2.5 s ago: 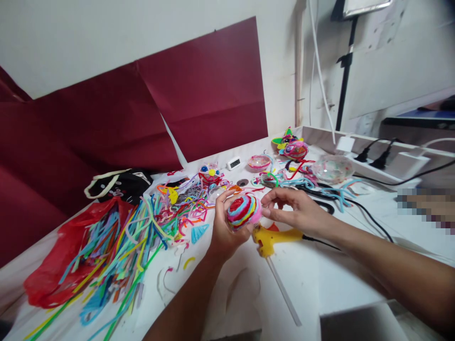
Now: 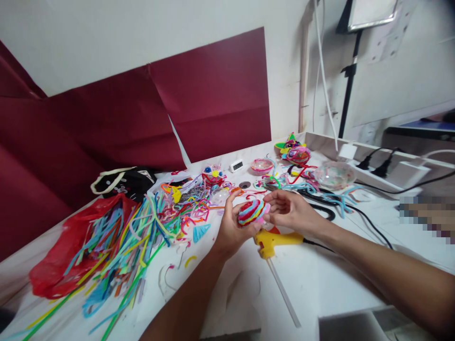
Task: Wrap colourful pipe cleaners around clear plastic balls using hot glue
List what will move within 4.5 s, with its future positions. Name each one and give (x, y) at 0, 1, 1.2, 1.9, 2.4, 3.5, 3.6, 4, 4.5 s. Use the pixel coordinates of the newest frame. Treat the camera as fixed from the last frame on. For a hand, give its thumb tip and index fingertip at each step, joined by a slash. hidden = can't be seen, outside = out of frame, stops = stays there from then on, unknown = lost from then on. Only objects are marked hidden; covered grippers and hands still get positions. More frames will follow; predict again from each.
striped pipe-cleaner-wrapped plastic dome: (252, 212) (252, 215) (252, 215) (252, 217) (252, 217) (251, 217) (252, 218) (255, 222) (256, 220)
left hand: (264, 223)/(241, 193) (265, 226)/(242, 192) (264, 226)/(243, 192) (266, 228)/(243, 193) (264, 228)/(242, 193) (261, 226)/(243, 193) (262, 227)/(243, 193) (265, 234)/(248, 194) (265, 235)/(247, 193)
right hand: (264, 221)/(265, 204) (263, 225)/(265, 204) (263, 226)/(265, 204) (264, 225)/(265, 206) (265, 225)/(264, 206) (263, 224)/(261, 208) (264, 225)/(258, 206) (268, 232)/(253, 210) (269, 231)/(252, 209)

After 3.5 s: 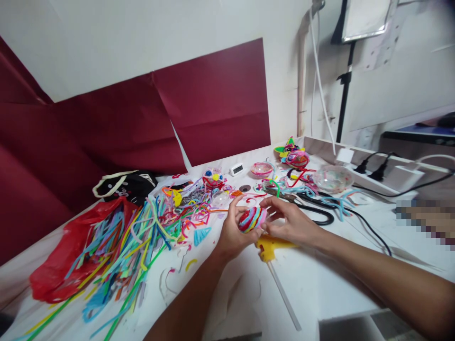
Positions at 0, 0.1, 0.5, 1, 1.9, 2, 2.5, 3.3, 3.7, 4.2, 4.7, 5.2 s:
striped pipe-cleaner-wrapped plastic dome: (252, 220) (252, 220) (256, 225) (256, 223) (256, 216) (256, 216) (255, 216) (255, 215) (255, 216) (245, 207) (234, 205) (225, 201)
left hand: (262, 229)/(243, 196) (262, 230)/(244, 196) (265, 237)/(249, 197) (266, 238)/(248, 196) (261, 228)/(248, 198) (261, 229)/(248, 198) (261, 229)/(247, 199) (262, 226)/(249, 200) (263, 228)/(250, 200) (245, 213)/(239, 198) (230, 205)/(227, 196) (227, 203)/(221, 195)
right hand: (264, 227)/(261, 211) (264, 228)/(258, 209) (268, 235)/(254, 213) (270, 234)/(253, 212) (264, 226)/(258, 203) (264, 226)/(257, 203) (264, 226)/(256, 204) (264, 226)/(255, 204) (264, 228)/(255, 204) (272, 220)/(263, 212) (279, 251)/(270, 244) unknown

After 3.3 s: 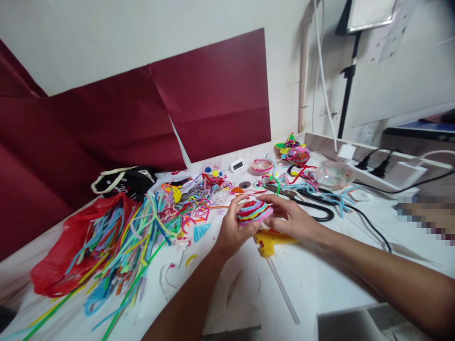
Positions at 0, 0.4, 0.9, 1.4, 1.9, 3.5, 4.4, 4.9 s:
striped pipe-cleaner-wrapped plastic dome: (255, 211) (255, 212) (245, 203) (234, 202) (225, 197) (235, 198) stops
yellow hot glue gun: (268, 242) (268, 242) (268, 242) (264, 241) hidden hidden (279, 209) (281, 207)
left hand: (262, 222)/(249, 196) (262, 224)/(250, 197) (245, 210)/(239, 194) (230, 201)/(226, 192) (226, 199)/(221, 191) (237, 207)/(229, 191) stops
right hand: (264, 222)/(255, 200) (264, 224)/(255, 200) (272, 217)/(263, 208) (278, 247)/(270, 240) unknown

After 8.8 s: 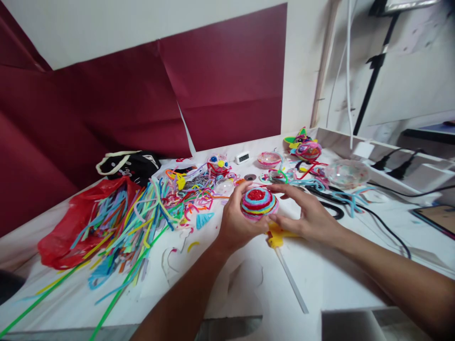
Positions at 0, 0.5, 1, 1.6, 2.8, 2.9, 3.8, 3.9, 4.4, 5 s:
striped pipe-cleaner-wrapped plastic dome: (258, 203) (260, 204) (266, 209) (267, 211) (268, 206) (267, 207) (267, 203) (268, 203) (269, 205) (269, 209)
left hand: (268, 218)/(253, 183) (270, 221)/(254, 183) (273, 226)/(257, 185) (271, 230)/(258, 186) (264, 227)/(257, 187) (266, 228)/(256, 186) (272, 217)/(254, 187) (271, 216)/(255, 187) (276, 221)/(263, 191) (276, 228)/(267, 194)
right hand: (274, 217)/(266, 189) (273, 218)/(268, 191) (278, 222)/(266, 194) (281, 223)/(267, 197) (280, 228)/(267, 187) (278, 228)/(266, 189) (278, 218)/(272, 192) stops

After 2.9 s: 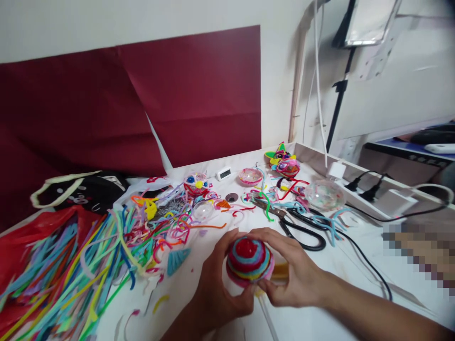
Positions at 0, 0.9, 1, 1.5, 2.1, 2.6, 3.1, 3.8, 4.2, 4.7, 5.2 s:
striped pipe-cleaner-wrapped plastic dome: (250, 260) (250, 251) (250, 251) (252, 253) (252, 258) (251, 257) (248, 256) (231, 242) (218, 232) (212, 234) (212, 234)
left hand: (249, 284)/(235, 234) (255, 274)/(234, 228) (254, 272)/(235, 229) (259, 278)/(244, 234) (261, 290)/(249, 238) (257, 285)/(252, 241) (254, 275)/(249, 242) (237, 257)/(230, 229) (215, 239)/(214, 220) (210, 234)/(210, 219) (203, 229)/(208, 218)
right hand: (263, 285)/(247, 239) (262, 270)/(254, 236) (263, 269)/(255, 234) (266, 270)/(255, 234) (265, 271)/(255, 238) (262, 270)/(255, 240) (262, 268)/(252, 241) (259, 258)/(255, 235) (257, 256)/(253, 238) (255, 258)/(251, 242) (255, 258)/(249, 245)

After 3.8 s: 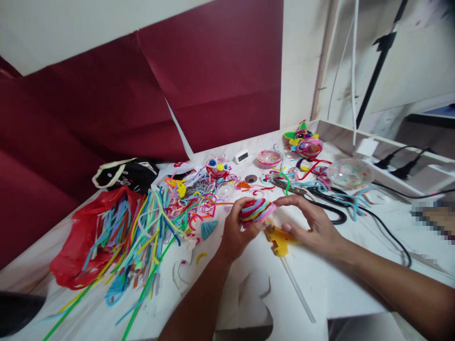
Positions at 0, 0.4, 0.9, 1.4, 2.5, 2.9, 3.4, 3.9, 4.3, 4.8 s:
striped pipe-cleaner-wrapped plastic dome: (256, 211) (244, 203) (239, 205) (238, 205) (186, 199) (200, 197) (228, 202) stops
orange pipe cleaner: (225, 203) hidden hidden hidden (221, 208) (224, 185) (274, 210) (266, 208) stops
left hand: (262, 223)/(254, 201) (243, 208)/(239, 195) (238, 204)/(236, 194) (232, 201)/(234, 193) (178, 200)/(176, 194) (197, 197)/(191, 192) (228, 202)/(224, 191) (228, 199)/(225, 192) (225, 198)/(226, 197) (225, 199)/(227, 197)
right hand: (282, 224)/(278, 205) (279, 222)/(276, 208) (278, 224)/(274, 212) (277, 224)/(272, 214) (232, 210)/(232, 203) (245, 194)/(246, 198) (292, 208)/(286, 208) (296, 245)/(277, 232) (293, 244)/(279, 236) (295, 244)/(284, 237)

